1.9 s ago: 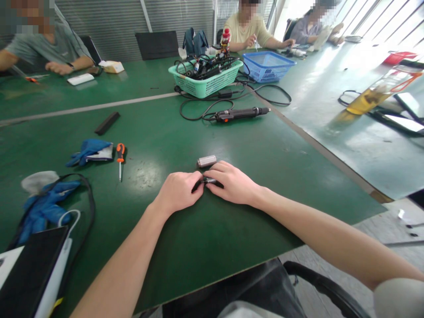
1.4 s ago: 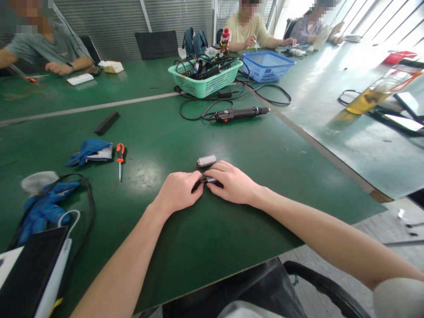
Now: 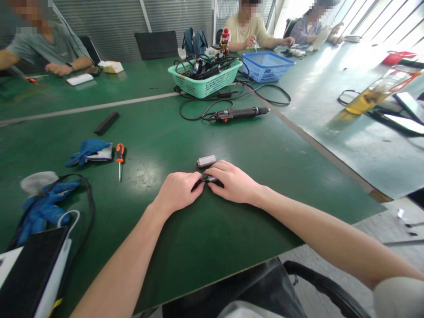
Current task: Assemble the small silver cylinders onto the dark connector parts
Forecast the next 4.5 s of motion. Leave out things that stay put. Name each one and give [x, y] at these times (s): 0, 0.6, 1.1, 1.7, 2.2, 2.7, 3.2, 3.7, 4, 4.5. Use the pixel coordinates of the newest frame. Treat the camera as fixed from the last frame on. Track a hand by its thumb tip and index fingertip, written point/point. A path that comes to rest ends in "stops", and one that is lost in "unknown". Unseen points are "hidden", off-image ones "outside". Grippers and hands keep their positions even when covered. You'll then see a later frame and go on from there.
small silver cylinder with dark tip: [211, 179] [245, 162] [293, 144] stops
small silver cylinder with dark tip: [207, 162] [207, 162] [207, 162] [200, 164] [205, 177] stops
right hand: [211, 184]/[203, 176] [250, 168]/[238, 165] [291, 149]/[284, 141] [197, 171]/[193, 165] [201, 183]/[196, 175] [203, 183]/[196, 172] stops

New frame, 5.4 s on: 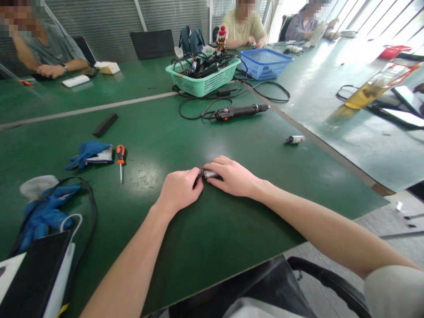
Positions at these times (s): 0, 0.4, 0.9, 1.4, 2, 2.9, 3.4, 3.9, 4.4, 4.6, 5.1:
small silver cylinder with dark tip: [295, 140] [295, 140] [295, 140] [295, 140] [295, 140] [295, 140] [288, 135] [256, 151] [201, 178] [204, 175] [213, 175]
small silver cylinder with dark tip: [210, 174] [210, 174] [210, 174] [210, 174] [211, 175] [263, 143] [283, 131] [217, 159] [202, 165] [206, 162] [208, 162]
dark connector part: [197, 180] [197, 180] [197, 180] [197, 179] [198, 178] [198, 179] [198, 179] [195, 176] [190, 170] hidden hidden
left hand: [199, 179]/[199, 179] [199, 179]/[199, 179] [199, 179]/[199, 178] [200, 178]/[199, 178] [201, 178]/[199, 178] [200, 179]/[200, 175] [199, 180]/[200, 177] [194, 177]/[195, 173] [189, 174]/[189, 165] [195, 176]/[199, 163] [194, 176]/[203, 162]

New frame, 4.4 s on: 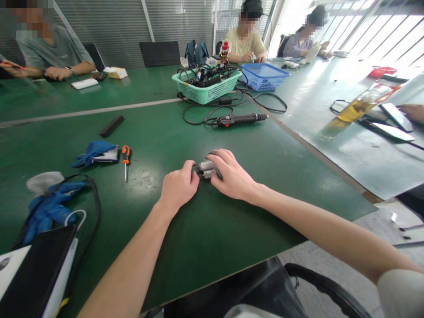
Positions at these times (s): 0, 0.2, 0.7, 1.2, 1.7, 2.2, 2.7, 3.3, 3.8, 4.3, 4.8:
small silver cylinder with dark tip: [208, 174] [211, 172] [219, 172] [220, 177] [221, 176] stops
dark connector part: [194, 170] hidden hidden hidden hidden hidden [205, 182] stops
left hand: [193, 173]/[194, 166] [199, 176]/[203, 164] [198, 176]/[206, 163] [201, 176]/[206, 164] [203, 178]/[206, 169] [203, 177]/[207, 169] [206, 185]/[207, 180] [209, 186]/[207, 186] stops
right hand: [214, 175]/[204, 160] [215, 180]/[208, 172] [218, 179]/[211, 177] [219, 185]/[212, 179] stops

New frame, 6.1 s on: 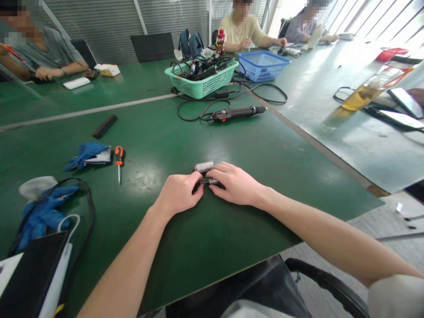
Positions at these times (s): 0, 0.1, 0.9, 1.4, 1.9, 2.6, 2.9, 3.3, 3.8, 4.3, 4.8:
small silver cylinder with dark tip: [213, 181] [213, 181] [212, 181] [260, 159] [293, 143] [290, 142] stops
small silver cylinder with dark tip: [204, 166] [204, 166] [204, 166] [204, 166] [204, 166] [204, 166] [202, 171] [209, 177] stops
dark connector part: [197, 185] [197, 185] [198, 185] [198, 185] [198, 186] [195, 187] [188, 182] [195, 183] stops
left hand: [200, 185]/[199, 184] [200, 186]/[199, 184] [203, 185]/[201, 184] [208, 189]/[199, 187] [205, 188]/[199, 188] [200, 187]/[196, 187] [192, 182]/[189, 180] [198, 184]/[196, 181] stops
right hand: [212, 186]/[207, 181] [212, 186]/[207, 181] [212, 187]/[205, 182] [229, 184]/[217, 182] [290, 146]/[282, 141] [225, 172]/[214, 158] [200, 178]/[196, 170] [209, 184]/[203, 176] stops

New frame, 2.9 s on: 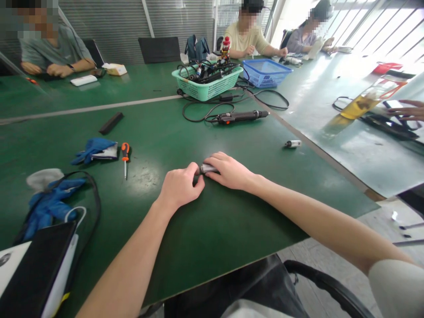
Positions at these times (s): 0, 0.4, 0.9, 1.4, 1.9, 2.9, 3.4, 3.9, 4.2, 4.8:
small silver cylinder with dark tip: [208, 169] [215, 175] stops
left hand: [200, 178]/[197, 176] [206, 180]/[203, 177] stops
right hand: [208, 174]/[204, 167] [216, 180]/[211, 172] stops

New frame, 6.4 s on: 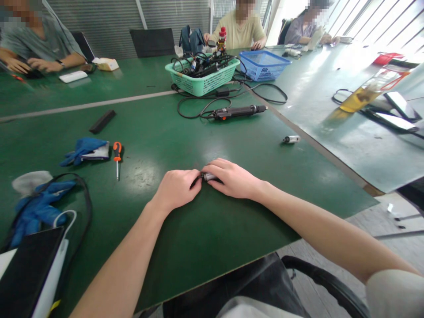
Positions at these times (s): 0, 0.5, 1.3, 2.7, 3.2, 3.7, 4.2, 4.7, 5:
small silver cylinder with dark tip: [291, 140] [291, 140] hidden [186, 174] [201, 165] [211, 175] stops
small silver cylinder with dark tip: [210, 177] [209, 177] hidden [190, 163] [201, 157] stops
dark connector part: [196, 181] [196, 181] [194, 177] [185, 174] hidden hidden hidden [196, 181] [196, 182]
left hand: [200, 180]/[197, 181] [200, 180]/[198, 182] [199, 178]/[196, 175] [183, 174]/[184, 173] [190, 172]/[196, 157] [191, 173]/[196, 157] [192, 173]/[196, 158] [200, 182]/[198, 182] [200, 181]/[198, 183]

